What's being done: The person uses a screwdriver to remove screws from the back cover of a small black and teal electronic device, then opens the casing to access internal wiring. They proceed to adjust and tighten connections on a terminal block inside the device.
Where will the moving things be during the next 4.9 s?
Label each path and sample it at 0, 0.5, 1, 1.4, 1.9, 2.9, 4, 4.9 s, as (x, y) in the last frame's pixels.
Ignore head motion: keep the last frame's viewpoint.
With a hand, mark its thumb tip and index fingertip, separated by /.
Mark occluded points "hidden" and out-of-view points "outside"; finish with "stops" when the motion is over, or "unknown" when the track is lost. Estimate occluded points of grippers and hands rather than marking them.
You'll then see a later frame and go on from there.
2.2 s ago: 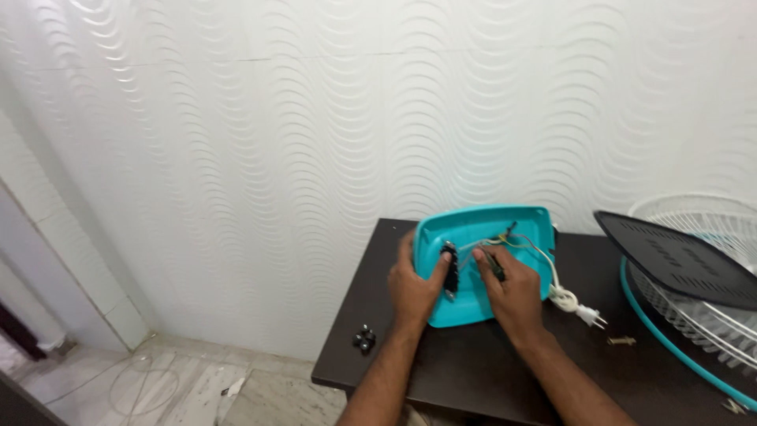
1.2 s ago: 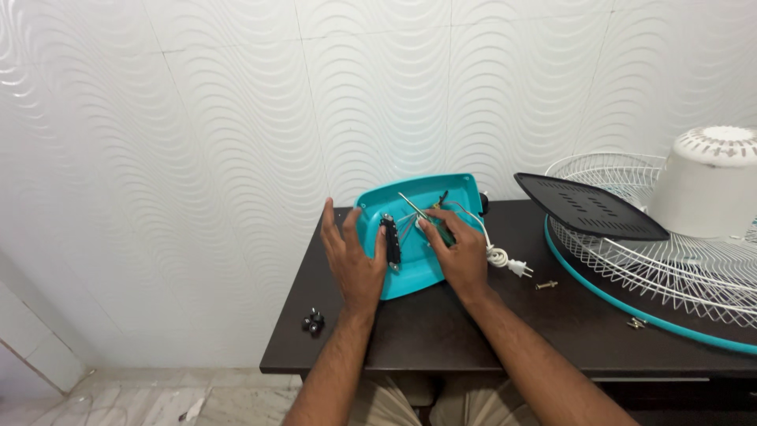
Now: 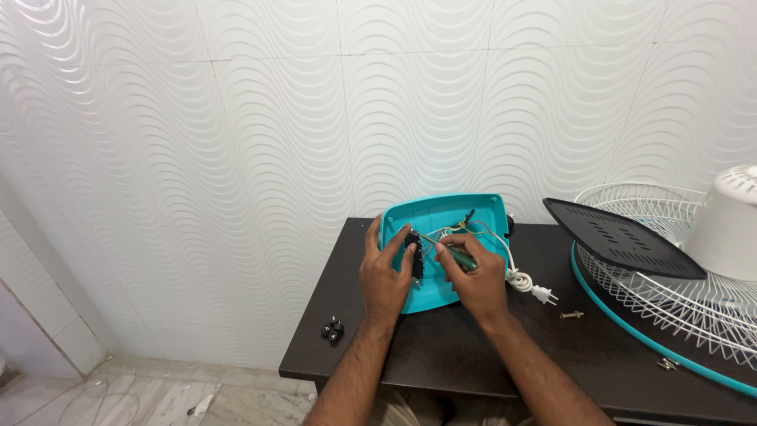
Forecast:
green-handled screwdriver: (448, 250) (439, 238) (436, 237) (437, 235) (423, 248) (434, 242) stops
right hand: (438, 249)/(440, 241) (441, 237)/(432, 242) (435, 241)/(433, 240) (436, 241)/(428, 239) (446, 269)/(414, 237) (453, 257)/(434, 237) (448, 254)/(443, 241) (436, 246)/(443, 262)

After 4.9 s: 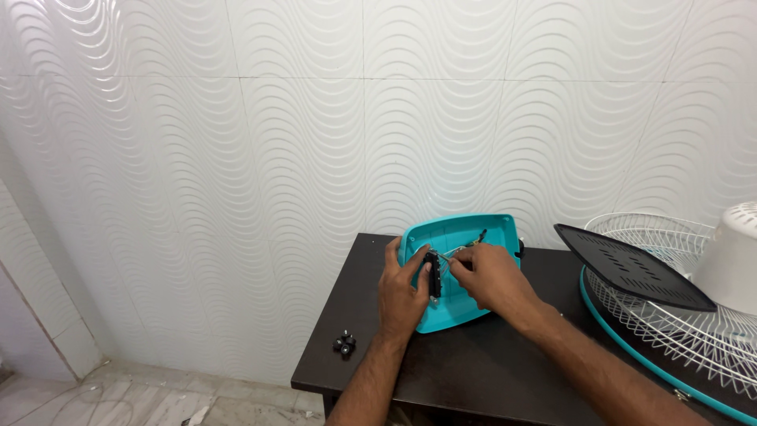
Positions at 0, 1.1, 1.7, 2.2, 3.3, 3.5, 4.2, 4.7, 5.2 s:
green-handled screwdriver: (454, 262) (454, 260) (451, 254) (451, 261) (456, 246) (466, 254) (449, 256) (449, 257) (450, 263)
right hand: (451, 263)/(457, 279) (454, 265)/(452, 264) (454, 264)/(461, 260) (452, 265)/(463, 276) (459, 254)/(461, 247) (448, 258)/(460, 261) (434, 251)/(439, 245) (430, 252)/(437, 242) (442, 257)/(439, 243)

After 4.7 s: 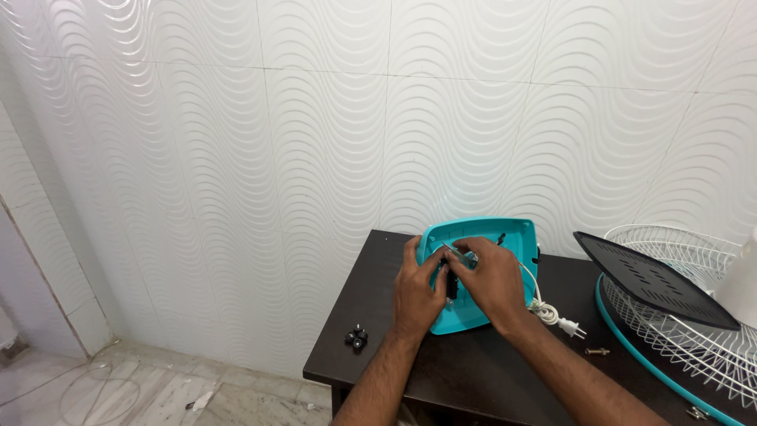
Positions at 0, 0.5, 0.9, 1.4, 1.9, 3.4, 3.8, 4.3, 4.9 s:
green-handled screwdriver: (466, 259) (467, 266) (581, 333) (620, 367) (623, 365) (628, 361) (623, 355) (639, 354) (482, 277)
small metal screw: hidden hidden hidden hidden (600, 367) (602, 360) (598, 356) (589, 351) (589, 351)
left hand: (447, 269)/(446, 246) (448, 268)/(447, 244) (451, 267)/(448, 245) (445, 266)/(442, 243) (442, 267)/(439, 244) (441, 269)/(437, 245) (443, 270)/(441, 245) (444, 269)/(439, 244) (441, 266)/(416, 230)
right hand: (447, 253)/(455, 243) (459, 259)/(457, 244) (555, 330)/(555, 329) (600, 366)/(601, 360) (602, 367)/(604, 363) (601, 369)/(608, 365) (599, 360)/(603, 361) (605, 349)/(615, 353) (473, 288)/(477, 267)

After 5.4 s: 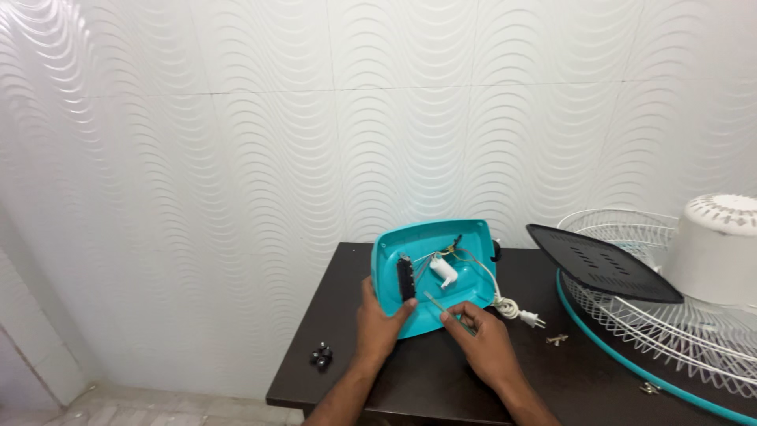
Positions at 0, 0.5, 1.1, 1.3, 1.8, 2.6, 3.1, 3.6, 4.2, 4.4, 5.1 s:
green-handled screwdriver: (452, 315) (446, 324) (440, 327) (440, 326) (439, 325) (435, 326) (435, 328) (436, 326) (439, 323) stops
left hand: (416, 298)/(383, 274) (412, 294)/(395, 284) stops
right hand: (445, 316)/(449, 317) (443, 327)/(441, 324) (438, 328)/(436, 320) (437, 327)/(435, 321) (440, 326)/(439, 324) (431, 329)/(434, 319) (435, 325)/(429, 334) (435, 322)/(424, 332) (433, 326)/(429, 322) (433, 326)/(432, 316) (438, 324)/(434, 318)

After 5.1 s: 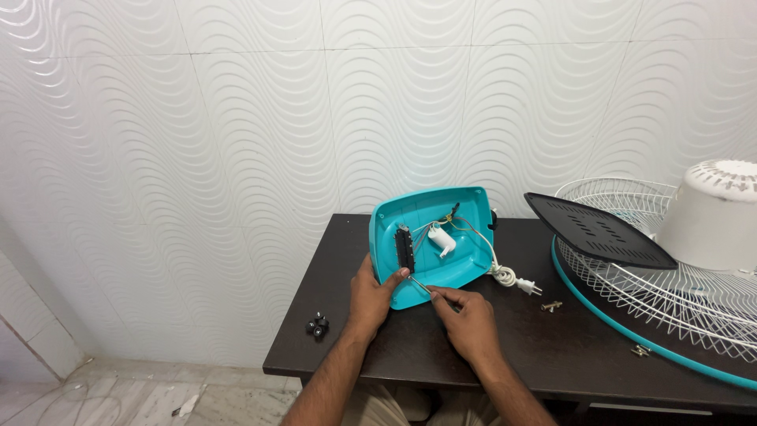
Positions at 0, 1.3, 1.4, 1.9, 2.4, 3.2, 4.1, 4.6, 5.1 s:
green-handled screwdriver: (438, 296) (437, 298) (437, 299) (436, 296) (432, 294) (431, 296) (418, 287) (434, 292) (429, 286)

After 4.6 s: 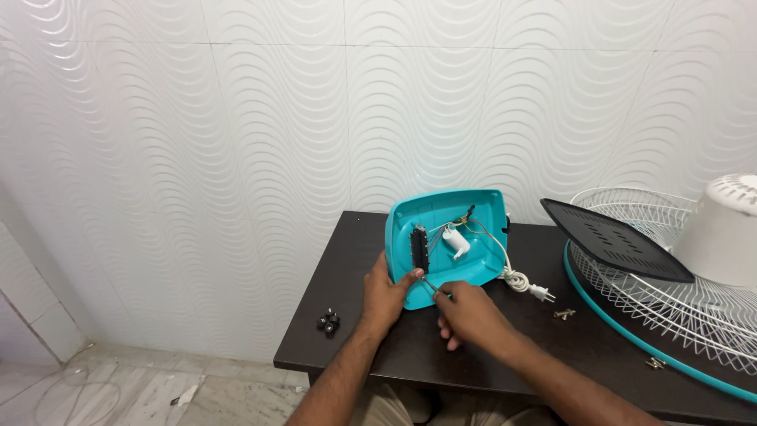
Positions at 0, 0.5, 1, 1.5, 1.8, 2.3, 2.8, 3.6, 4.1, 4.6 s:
right hand: (438, 296)/(435, 300) (442, 302)/(442, 287) (442, 302)/(445, 284) (443, 299)/(447, 299) (458, 309)/(445, 279) (447, 297)/(445, 288) (444, 296)/(439, 288) (450, 307)/(435, 281) (437, 292)/(431, 301) (453, 298)/(440, 271)

